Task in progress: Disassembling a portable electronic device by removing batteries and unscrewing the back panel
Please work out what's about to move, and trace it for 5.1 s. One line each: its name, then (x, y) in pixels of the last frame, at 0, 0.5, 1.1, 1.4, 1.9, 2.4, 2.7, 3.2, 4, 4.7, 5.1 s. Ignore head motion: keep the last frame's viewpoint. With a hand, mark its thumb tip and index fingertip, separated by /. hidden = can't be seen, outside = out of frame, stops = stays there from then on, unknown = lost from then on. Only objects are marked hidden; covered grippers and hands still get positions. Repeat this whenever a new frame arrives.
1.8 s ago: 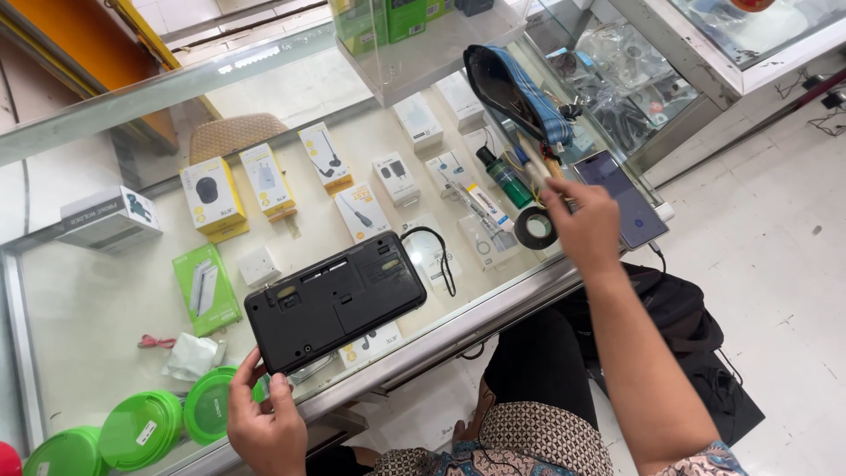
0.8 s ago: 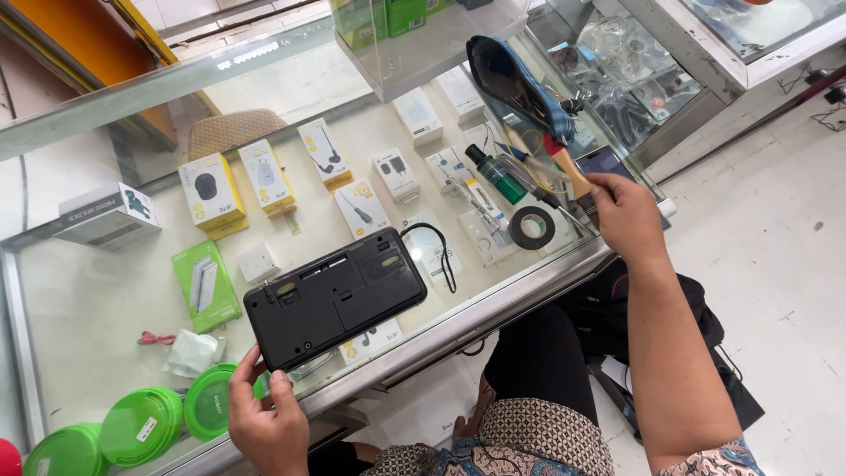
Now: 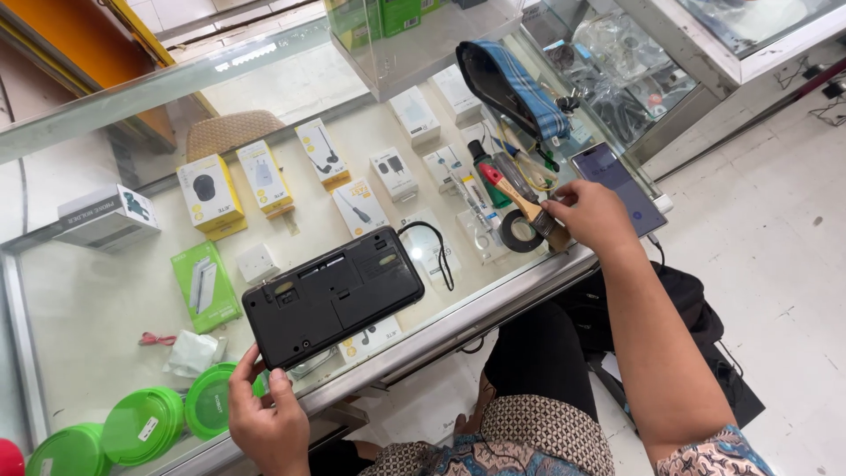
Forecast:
green-handled screwdriver: hidden hidden (576, 150) (567, 160) (511, 237) (586, 209) (546, 252) (507, 266) (547, 301) (508, 317) (312, 351)
flat metal pry tool: hidden hidden hidden (570, 204) (498, 277) (472, 334) (465, 289) (463, 261) hidden hidden (455, 275)
small round metal magnet: hidden hidden hidden hidden hidden (556, 255) (539, 298) (488, 314) (554, 368) (537, 388) (464, 315)
left hand: (273, 376)/(253, 350) (274, 374)/(253, 348) (269, 378)/(240, 354) (441, 342)/(436, 312) (491, 318)/(476, 324) (475, 376)/(480, 400) (470, 318)/(466, 343) (455, 316)/(450, 329) (540, 317)/(532, 286) (520, 320)/(519, 300) (304, 348)/(304, 341)
right hand: (543, 202)/(555, 200) (545, 195)/(558, 201) (571, 164)/(562, 166) (564, 173)/(563, 173) (502, 271)/(502, 261) (564, 231)/(567, 223) (546, 274)/(536, 259) (499, 289)/(491, 282) (554, 333)/(518, 320) (547, 388)/(519, 343) (487, 319)/(488, 291)

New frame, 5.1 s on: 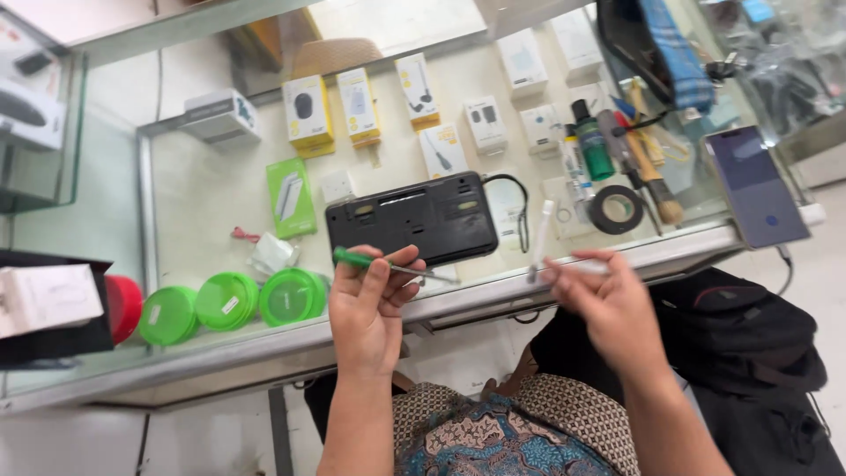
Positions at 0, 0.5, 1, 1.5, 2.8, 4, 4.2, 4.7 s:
black portable radio: (411, 225) (411, 225) (410, 224) (418, 231) (412, 244) (406, 244) stops
black battery cover with orange pads: (453, 233) (453, 233) (451, 231) (462, 238) (442, 246) stops
green-handled screwdriver: (386, 266) (287, 305) (305, 270) (312, 268) (320, 198) (314, 199) (349, 217) (401, 221)
small round metal magnet: (537, 275) (528, 237) (526, 229) stops
left hand: (380, 261)/(380, 255) (283, 315)/(287, 302) (335, 273)/(315, 258) (349, 278)/(320, 261) (351, 217)/(346, 213) (344, 219)/(345, 214) (380, 239)/(367, 223) (430, 283)/(406, 243)
right hand: (561, 284)/(569, 256) (526, 238)/(526, 229) (498, 223)/(501, 203) (460, 262)/(500, 181) (415, 250)/(452, 211) (441, 288)/(443, 203) (444, 286)/(440, 200) (456, 282)/(448, 201)

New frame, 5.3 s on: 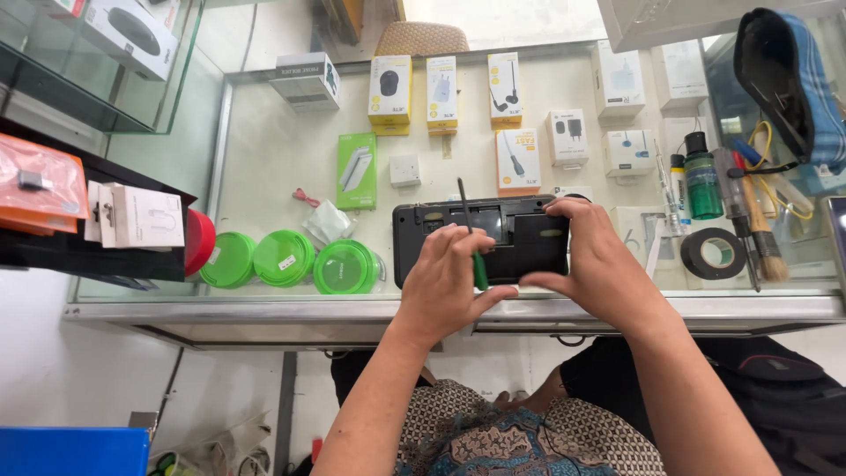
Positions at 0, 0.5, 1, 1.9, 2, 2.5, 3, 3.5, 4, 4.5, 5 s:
black battery cover with orange pads: (535, 251) (645, 197) (607, 191) (596, 142) stops
large cylindrical battery: hidden (542, 243) (542, 243) (542, 243) (542, 243) (537, 244) (542, 251) (542, 255) (549, 244) (606, 251) (644, 246)
green-handled screwdriver: (472, 241) (393, 225) (405, 226) (449, 227) (465, 231) stops
left hand: (515, 288)/(486, 240) (398, 222)/(408, 219) (412, 225)/(417, 218) (467, 232)/(472, 213) (477, 237)/(483, 218) (477, 235)/(484, 221) (475, 236)/(481, 230) stops
right hand: (529, 279)/(553, 210) (678, 201)/(691, 200) (627, 205)/(621, 211) (570, 240)/(565, 217) (557, 253)/(551, 226) (545, 261)/(541, 231) (551, 249)/(535, 231) (551, 272)/(528, 240) (558, 259)/(539, 224) (637, 236)/(590, 225) (675, 236)/(619, 226)

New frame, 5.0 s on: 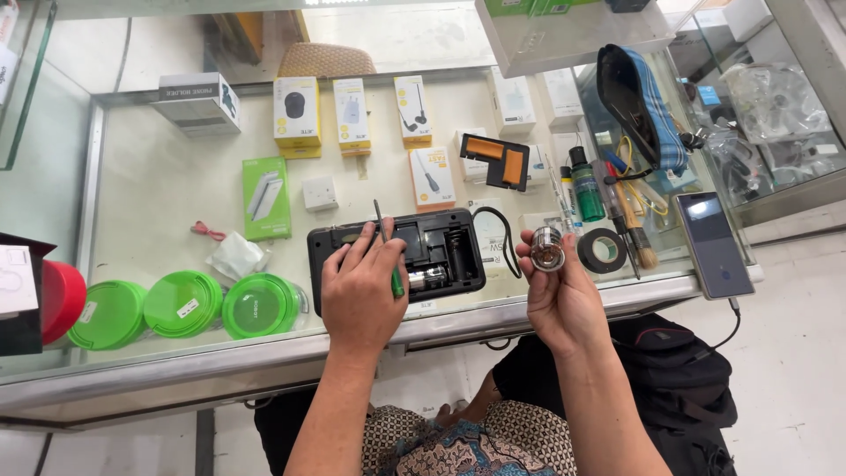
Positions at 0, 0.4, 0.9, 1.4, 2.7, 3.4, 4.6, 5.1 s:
large cylindrical battery: (547, 250) (550, 252) (505, 185) (470, 165) stops
green-handled screwdriver: (390, 254) (389, 255) (391, 254) (388, 253) (416, 241) (415, 241) (391, 229) (345, 266)
left hand: (398, 257)/(403, 250) (398, 257)/(403, 250) (400, 259)/(402, 249) (395, 257)/(401, 247) (446, 279)/(425, 243) (452, 280)/(417, 235) (423, 262)/(388, 226) (365, 253)/(359, 254)
right hand: (571, 238)/(525, 234) (577, 245)/(532, 237) (495, 198)/(513, 168) (462, 181)/(477, 145) (454, 298)/(483, 219) (455, 298)/(482, 224) (456, 289)/(473, 228) (440, 296)/(442, 251)

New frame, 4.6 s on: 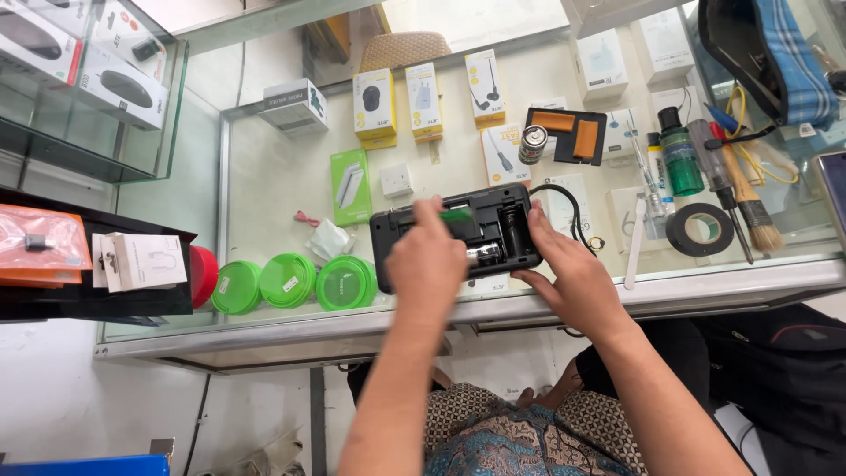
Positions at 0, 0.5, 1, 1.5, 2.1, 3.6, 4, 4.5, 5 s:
black portable radio: (455, 237) (442, 249) (436, 249) (434, 250) (437, 251) (439, 257) (436, 259) (436, 263) (438, 265)
large cylindrical battery: (482, 254) (482, 254) (463, 266) (456, 267) (535, 215) (567, 266) (566, 273) (568, 280) (567, 284)
green-handled screwdriver: (443, 218) (397, 254) (402, 248) (401, 250) (402, 248) (397, 256) (394, 266) (396, 291) (394, 296)
left hand: (474, 251)/(440, 216) (415, 243)/(409, 244) (416, 245)/(411, 247) (412, 245)/(410, 246) (412, 245)/(410, 246) (428, 256)/(406, 253) (420, 265)/(407, 264) (423, 281)/(410, 284) (426, 284)/(411, 287)
right hand: (511, 278)/(525, 215) (490, 284)/(489, 240) (451, 296)/(445, 271) (443, 292)/(444, 271) (552, 216)/(554, 167) (583, 250)/(555, 240) (582, 255)/(555, 243) (585, 263)/(558, 250) (585, 265)/(559, 253)

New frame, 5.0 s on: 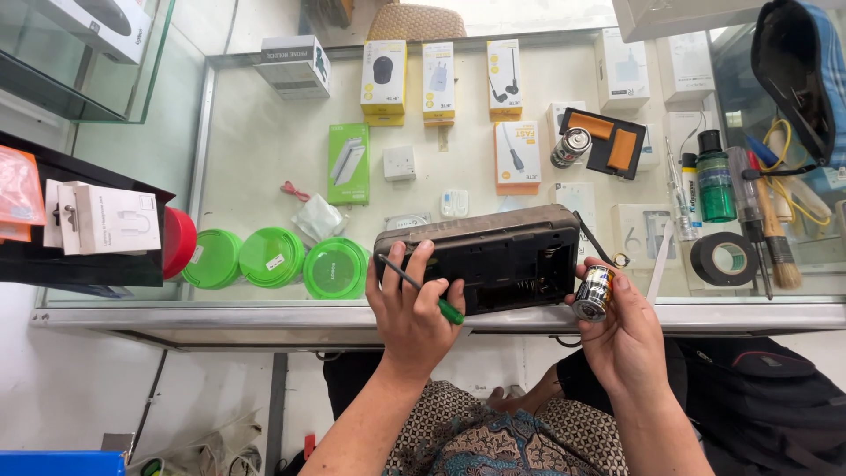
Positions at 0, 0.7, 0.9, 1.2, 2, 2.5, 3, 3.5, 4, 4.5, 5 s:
black portable radio: (477, 262) (483, 251) (484, 248) (491, 242) stops
black battery cover with orange pads: (607, 140) (607, 140) (607, 140) (607, 140) (607, 140) (607, 140) (607, 140) (607, 140) (607, 140) (608, 138) (610, 104)
large cylindrical battery: (570, 147) (570, 147) (570, 147) (570, 147) (570, 147) (570, 147) (581, 143) (666, 117) (644, 130) (636, 132) (641, 93)
large cylindrical battery: (594, 294) (590, 278) (591, 270) (664, 171) (640, 87) (617, 101) (615, 103) (615, 103) (615, 103) (606, 107) (608, 73)
green-handled screwdriver: (423, 291) (432, 239) (438, 230) (439, 225) stops
left hand: (461, 281)/(445, 282) (458, 248)/(445, 236) (462, 245)/(450, 227) stops
right hand: (621, 277)/(590, 260) (618, 263)/(589, 246) (622, 258)/(595, 239) (684, 167)/(687, 148) (634, 83)/(653, 58) (602, 115)/(617, 81) (578, 155)/(599, 112) (651, 128)/(683, 102) (639, 143)/(672, 102) (610, 171)/(658, 149) (618, 133)/(647, 119)

